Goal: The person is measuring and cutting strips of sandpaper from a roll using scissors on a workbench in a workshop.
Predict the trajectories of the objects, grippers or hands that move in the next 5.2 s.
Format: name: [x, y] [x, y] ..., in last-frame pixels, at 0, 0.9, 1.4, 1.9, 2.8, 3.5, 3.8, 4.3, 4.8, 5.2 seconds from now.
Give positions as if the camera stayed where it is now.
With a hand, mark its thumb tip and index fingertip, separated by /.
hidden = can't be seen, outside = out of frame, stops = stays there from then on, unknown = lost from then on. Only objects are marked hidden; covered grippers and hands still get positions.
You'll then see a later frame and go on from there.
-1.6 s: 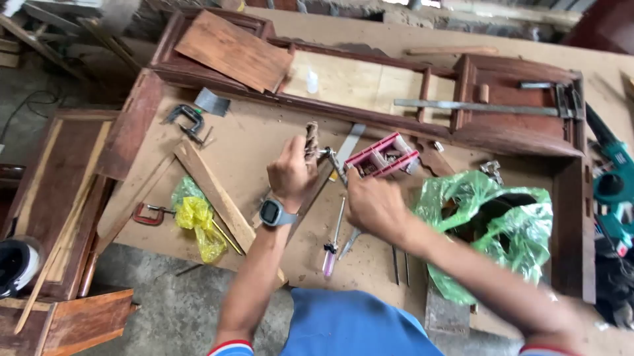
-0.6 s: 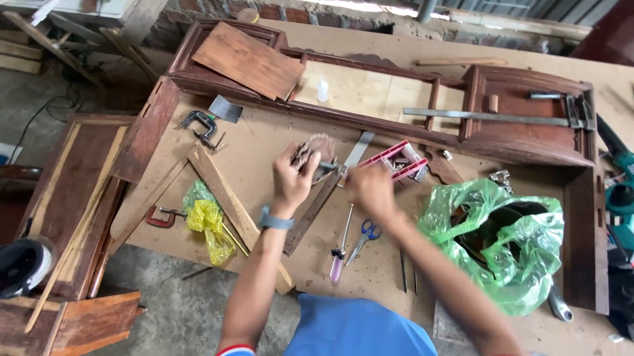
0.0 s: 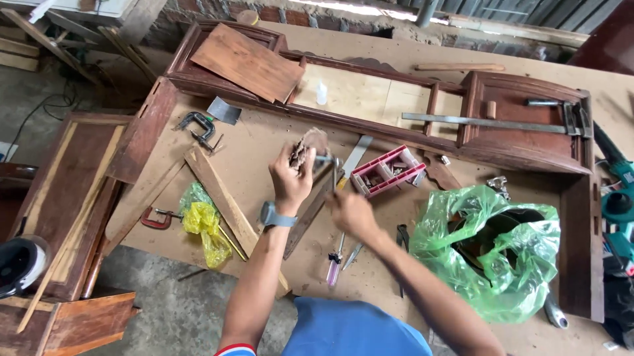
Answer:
worn brown sandpaper disc stack: [311, 148] [317, 171] [313, 161] [295, 146] [316, 176] [320, 178] [295, 151] [318, 178] [297, 155] [320, 171]
small ratchet wrench: [335, 177] [352, 172] [341, 180] [330, 175] [351, 182] [356, 176] [335, 173] [350, 173] [342, 164] [352, 183]
threaded metal arbor bolt: [324, 159] [328, 187] [326, 173] [313, 152] [329, 188] [330, 193] [311, 157] [329, 184] [310, 161] [332, 178]
left hand: [312, 149]/[305, 158] [321, 175]/[312, 167] [317, 163]/[310, 168] [296, 150]/[292, 155] [321, 176]/[312, 178] [325, 181]/[315, 177] [300, 163]/[291, 159] [324, 167]/[321, 166] [299, 157]/[293, 160] [324, 169]/[322, 174]
right hand: [324, 207]/[329, 208] [371, 142]/[375, 143] [340, 202]/[347, 203] [329, 215]/[341, 219] [373, 170]/[370, 166] [374, 148]/[376, 142] [354, 214]/[364, 206] [358, 138]/[368, 131] [364, 174]/[371, 159] [362, 192]/[366, 175]

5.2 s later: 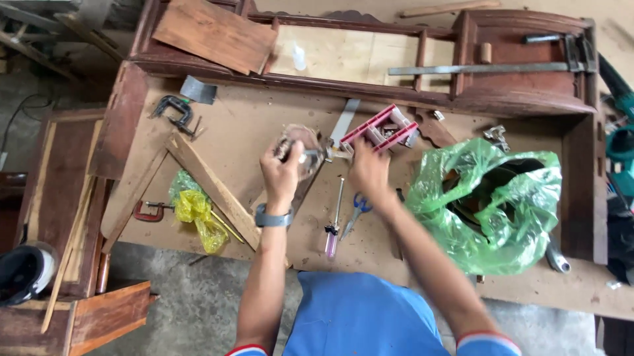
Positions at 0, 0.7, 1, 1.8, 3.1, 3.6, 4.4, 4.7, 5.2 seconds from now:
worn brown sandpaper disc stack: [300, 146] [306, 133] [257, 93] [324, 160] [323, 182] [323, 180] [299, 176] [297, 171] [280, 162]
small ratchet wrench: [340, 153] [343, 126] [299, 101] [351, 158] hidden hidden [376, 201] [371, 167] [341, 163]
silver open-end wrench: hidden hidden [283, 165] hidden hidden hidden [312, 223] hidden hidden
threaded metal arbor bolt: [314, 152] [322, 145] [266, 85] [336, 164] [339, 187] [336, 185] [307, 176] [312, 170] [303, 161]
left hand: [304, 143]/[303, 149] [318, 136]/[307, 127] [248, 83]/[243, 80] [323, 152]/[319, 146] [329, 182]/[320, 189] [328, 176]/[313, 175] [301, 167]/[289, 162] [299, 164]/[287, 162] [282, 164]/[281, 170]
right hand: [352, 162]/[354, 143] [355, 82]/[350, 74] [328, 145]/[313, 139] [377, 126]/[372, 126] [350, 180]/[345, 191] [347, 182]/[353, 203] [372, 221]/[377, 219] [369, 181]/[363, 181] [339, 183]/[342, 156]

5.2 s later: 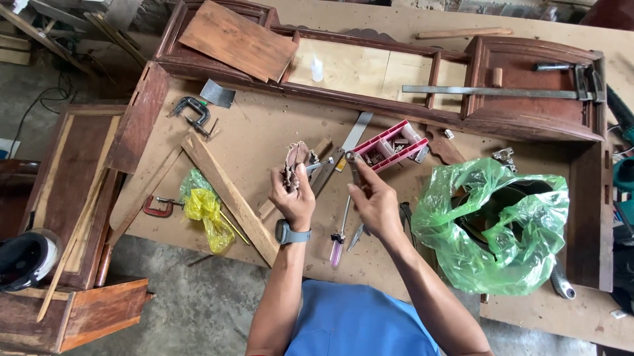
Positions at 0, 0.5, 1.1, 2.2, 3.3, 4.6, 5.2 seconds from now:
worn brown sandpaper disc stack: [296, 164] [304, 166] [316, 171] [325, 173] [321, 172] [337, 173] [334, 180]
small ratchet wrench: [354, 170] [340, 173] [348, 175] [355, 168] [384, 210] stops
silver open-end wrench: hidden hidden [316, 231] [312, 226] [293, 226] [358, 231] [362, 241]
threaded metal arbor bolt: [318, 165] [322, 164] [327, 172] [335, 171] [339, 178] [319, 173] [315, 174]
left hand: [298, 167]/[296, 172] [308, 165]/[304, 167] [317, 156]/[315, 157] [328, 164]/[324, 171] [327, 169]/[317, 178] [328, 169]/[329, 170] [331, 180]/[331, 176]
right hand: [351, 189]/[355, 163] [343, 183]/[337, 156] [351, 187]/[349, 157] [361, 174]/[355, 168] [349, 179]/[349, 172] [345, 180]/[341, 175] [334, 188]/[335, 180]

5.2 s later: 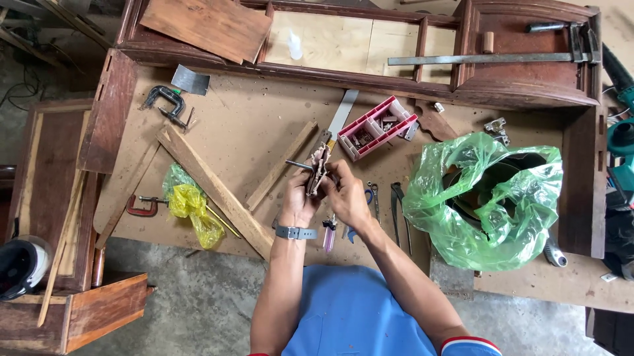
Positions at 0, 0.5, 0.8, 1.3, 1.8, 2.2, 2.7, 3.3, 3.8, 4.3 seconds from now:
worn brown sandpaper disc stack: [319, 170] [339, 168] [337, 177] [342, 177] [345, 180] [354, 192] [371, 185] [363, 182] [356, 169] [343, 169]
silver open-end wrench: [352, 232] [363, 225] [373, 237] [376, 239] [371, 241] [379, 247] [385, 241] [388, 250] [393, 239] [391, 236]
threaded metal arbor bolt: [299, 165] [318, 168] [321, 179] [329, 181] [329, 188] [338, 197] [352, 182] [351, 185] [336, 176] [325, 179]
left hand: [316, 170]/[316, 166] [313, 174]/[296, 142] [331, 187]/[331, 169] [338, 187]/[334, 176] [343, 194]/[339, 175] [352, 202]/[350, 185] [344, 184]/[342, 172] [309, 174]/[323, 156] [307, 154]/[331, 138] [287, 148]/[325, 115]
right hand: [319, 179]/[321, 171] [341, 169]/[341, 179] [345, 176]/[342, 180] [350, 172]/[342, 184] [351, 180]/[342, 185] [360, 192]/[350, 200] [375, 179]/[365, 185] [367, 187]/[362, 191] [367, 159]/[360, 175] [349, 163]/[349, 177]

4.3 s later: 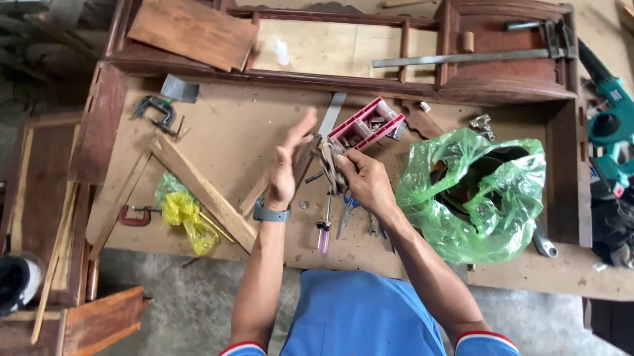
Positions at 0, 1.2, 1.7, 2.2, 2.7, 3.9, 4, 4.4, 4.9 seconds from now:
worn brown sandpaper disc stack: [333, 166] [332, 156] [330, 159] [332, 163] [330, 159] [344, 160] [346, 162] [348, 167] [254, 161]
silver open-end wrench: [382, 229] [379, 217] [379, 215] [374, 218] [381, 212] [372, 196] [372, 194] [375, 193] [368, 224]
threaded metal arbor bolt: [315, 177] [313, 167] hidden hidden hidden hidden hidden hidden [377, 157]
left hand: [276, 147]/[312, 115] [281, 138]/[320, 105] [291, 140]/[331, 130] [352, 189]/[338, 136] [337, 170]/[328, 141] [338, 145]/[366, 141] [332, 147]/[369, 143] [329, 152]/[377, 158] [273, 169]/[259, 144]
right hand: [338, 160]/[339, 174] [347, 142]/[344, 159] [347, 142]/[341, 160] [341, 143]/[337, 161] [346, 140]/[343, 156] [360, 136]/[349, 118] [351, 151]/[343, 131] [356, 158]/[353, 147] [373, 163]/[370, 166]

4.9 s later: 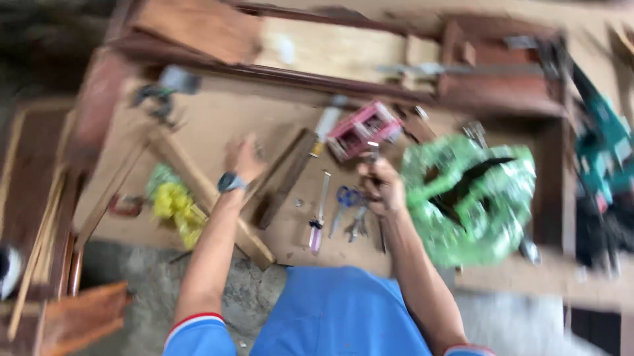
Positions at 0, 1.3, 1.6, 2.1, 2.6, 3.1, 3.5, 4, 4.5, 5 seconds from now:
worn brown sandpaper disc stack: [250, 153] [235, 180] stops
silver open-end wrench: [361, 220] [414, 234] stops
threaded metal arbor bolt: [372, 153] [326, 190] [332, 187] [369, 189] [369, 189] hidden hidden hidden hidden hidden
dark sandpaper roll: [471, 188] [471, 188] [471, 188] [471, 188] [516, 188] [434, 166] [463, 145] [420, 132] [407, 143] [409, 145]
large green plastic bag: [468, 201] [468, 201] [459, 189] [458, 199] [492, 192] [440, 206] [458, 187] [484, 140] [457, 144] [458, 147]
left hand: [268, 163]/[255, 137] [327, 192]/[328, 187] [334, 192]/[330, 179] [472, 212]/[478, 203] [475, 146]/[463, 136] [434, 143]/[456, 106] [450, 63]/[437, 59] [335, 131]/[327, 99] [332, 183]/[324, 177] [348, 163]/[324, 150]
right hand: [369, 159]/[365, 163] [360, 212]/[363, 220] [501, 166]/[499, 152] [490, 168]/[498, 162] [595, 180]/[581, 176] [488, 237]/[486, 197] [569, 186]/[567, 166] [381, 251]/[357, 232] [345, 216]/[341, 207] [355, 219]/[349, 209]

